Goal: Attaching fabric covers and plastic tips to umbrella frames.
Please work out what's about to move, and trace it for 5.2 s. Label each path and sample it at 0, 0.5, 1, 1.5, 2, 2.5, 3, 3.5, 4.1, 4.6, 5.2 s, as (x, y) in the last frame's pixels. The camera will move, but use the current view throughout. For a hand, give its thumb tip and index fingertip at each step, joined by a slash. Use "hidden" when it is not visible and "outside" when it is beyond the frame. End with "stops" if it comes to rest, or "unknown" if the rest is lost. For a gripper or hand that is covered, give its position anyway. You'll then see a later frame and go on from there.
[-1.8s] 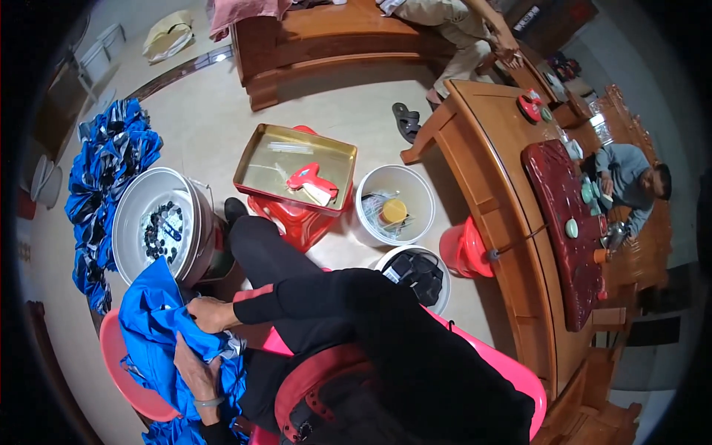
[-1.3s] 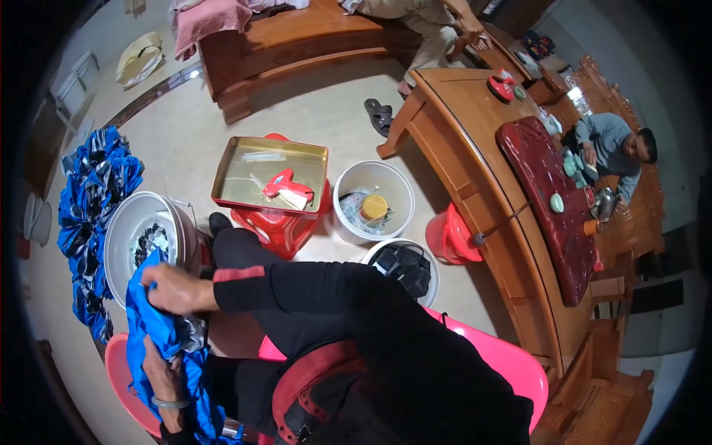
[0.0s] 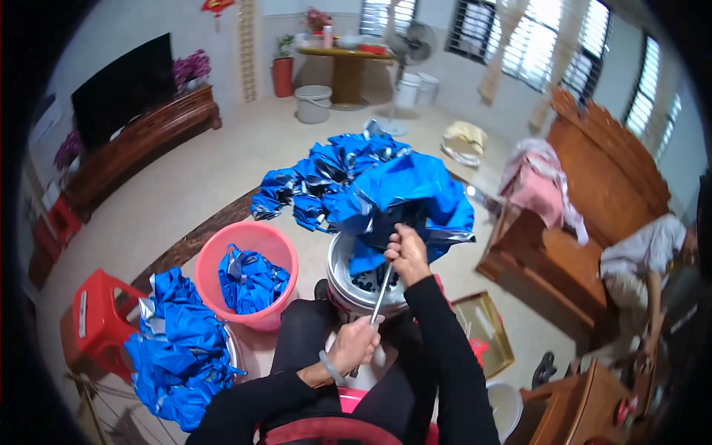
blue and silver umbrella: (406, 206) (428, 115) (452, 83) (454, 95) (464, 109) (449, 87) (384, 235) (379, 256) (380, 259) (381, 270) (379, 292)
left hand: (374, 325)/(382, 324) (368, 304)/(381, 301) (392, 302)/(395, 279) (385, 311)/(405, 316) (384, 324)/(405, 330) (390, 264)/(398, 248) (294, 308)/(283, 304) (290, 328)/(291, 324) (270, 316)/(272, 315) (266, 300)/(267, 293) (321, 327)/(315, 324)
right hand: (399, 223)/(398, 229) (418, 181)/(415, 188) (430, 116)/(429, 128) (451, 108)/(440, 118) (465, 110)/(454, 118) (473, 123)/(472, 110) (408, 172)/(408, 173) (299, 306)/(295, 301) (293, 336)/(290, 325) (520, 313)/(527, 311) (494, 335)/(493, 337)

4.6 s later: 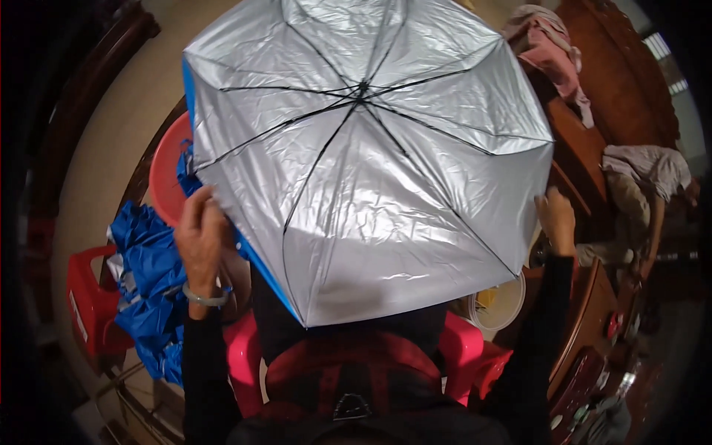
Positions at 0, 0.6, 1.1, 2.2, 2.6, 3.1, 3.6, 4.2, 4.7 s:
blue and silver umbrella: (365, 133) (364, 161) (369, 140) (367, 132) (365, 127) (370, 143) (365, 118) (368, 101) (374, 103)
red tagging gun: hidden hidden hidden hidden hidden hidden (498, 248) (500, 239) (620, 307)
left hand: (221, 205)/(221, 193) (297, 214)/(290, 211) (295, 207)/(291, 208) (320, 214)/(316, 215) (313, 211)/(307, 208) (317, 204)/(313, 215) (308, 208)/(305, 218) (306, 211)/(301, 214) (313, 209)/(303, 203)
right hand: (535, 198)/(542, 197) (505, 219)/(502, 219) (513, 213)/(521, 213) (479, 238)/(479, 231) unknown

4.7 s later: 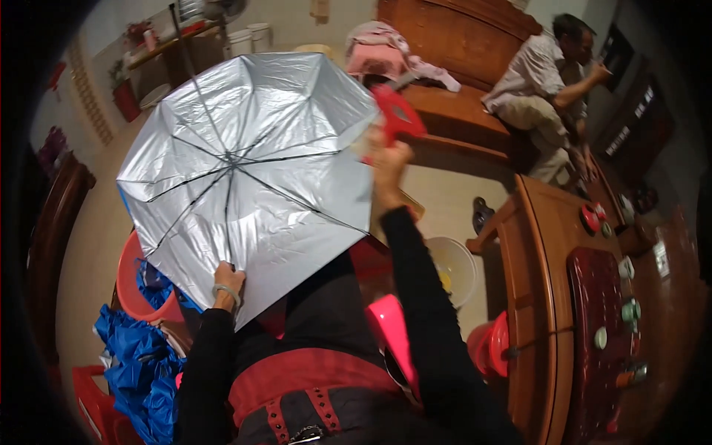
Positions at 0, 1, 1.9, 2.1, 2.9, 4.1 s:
blue and silver umbrella: (245, 172) (248, 192) (249, 194) (251, 191) (247, 196) (243, 193)
red tagging gun: (396, 115) (252, 260) (255, 270) (260, 272) (257, 271) (258, 265)
left hand: (238, 273)/(230, 271) (237, 269)/(242, 272) stops
right hand: (370, 129)/(366, 150) (246, 272)/(245, 269) (246, 278)/(246, 276) (252, 273)/(250, 276) stops

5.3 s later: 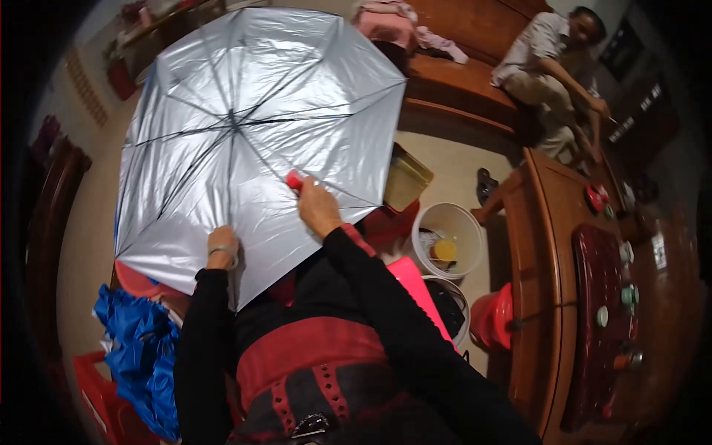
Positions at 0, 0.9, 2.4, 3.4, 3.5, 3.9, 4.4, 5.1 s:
blue and silver umbrella: (245, 139) (243, 159) (247, 151) (249, 153) (248, 156) (247, 157) (249, 157) (245, 147)
red tagging gun: (296, 181) (261, 227) (265, 228) (300, 201) (300, 202) (274, 219) (279, 225) (272, 226)
left hand: (231, 234)/(228, 237) (241, 233)/(248, 235) (242, 231)/(247, 239) (239, 224)/(243, 232) (246, 224)/(254, 230) (252, 229)/(259, 236) stops
right hand: (303, 191)/(310, 190) (255, 238)/(254, 239) (261, 235)/(258, 239) (294, 210)/(293, 213) (292, 210)/(291, 213) (270, 228)/(269, 230) (274, 229)/(270, 234) (269, 234)/(267, 238)

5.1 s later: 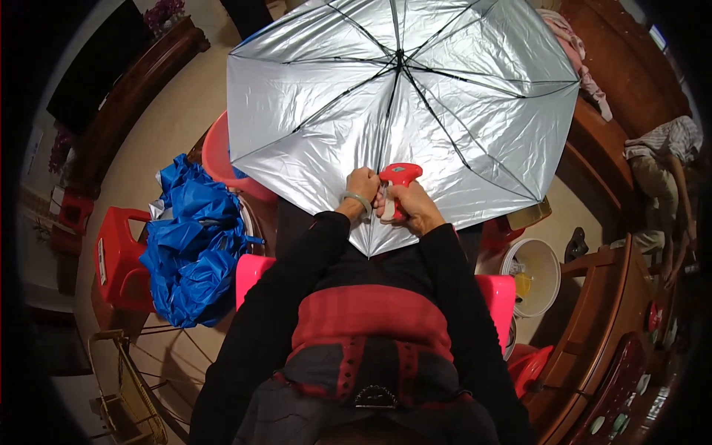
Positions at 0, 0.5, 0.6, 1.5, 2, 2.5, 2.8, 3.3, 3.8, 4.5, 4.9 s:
red tagging gun: (398, 181) (442, 149) (441, 155) (443, 164) (385, 167) (391, 171) (391, 176) (387, 186) (391, 186) (389, 186) (385, 178)
left hand: (373, 174)/(375, 182) (309, 137)/(299, 136) (343, 155)/(333, 152) (360, 173)/(353, 175) (350, 166)/(347, 171) (361, 181)/(358, 184) (361, 177)/(367, 185) (360, 175)/(363, 180) (362, 175)/(367, 182) (364, 177)/(367, 186) (356, 173)/(356, 178)
right hand: (392, 187)/(388, 189) (439, 166)/(447, 161) (436, 168)/(444, 166) (433, 173)/(430, 177) (378, 170)/(375, 173) (378, 177)/(376, 181) (379, 182)/(378, 183) (381, 186)/(374, 187) (388, 183)/(378, 184) (381, 187)/(372, 188) (380, 185)/(377, 186)

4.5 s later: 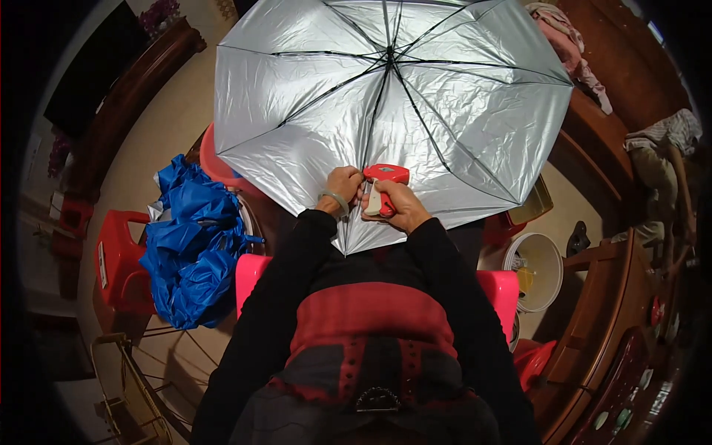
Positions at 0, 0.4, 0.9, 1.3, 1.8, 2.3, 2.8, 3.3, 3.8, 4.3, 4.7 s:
blue and silver umbrella: (392, 91) (385, 84) (385, 82) (388, 82) (393, 79) (396, 90) (386, 103) (387, 106) (388, 104) (386, 111) (388, 111)
red tagging gun: (384, 182) (379, 175) (421, 146) (443, 158) (433, 154) (410, 172) (381, 180) (386, 187) stops
left hand: (359, 175)/(362, 183) (351, 170)/(351, 176) (295, 136)/(286, 133) (348, 165)/(339, 167) (368, 175)/(360, 166) (363, 178)/(357, 181) (357, 177)/(356, 181) (357, 176)/(358, 181) stops
right hand: (376, 184)/(367, 186) (375, 182)/(371, 184) (422, 164)/(431, 158) (432, 165)/(429, 172) (423, 162)/(420, 168) (395, 180)/(394, 184) (372, 188)/(371, 187) (383, 184)/(373, 188) (380, 186)/(370, 189) (379, 187)/(368, 191) (375, 188)/(365, 193)

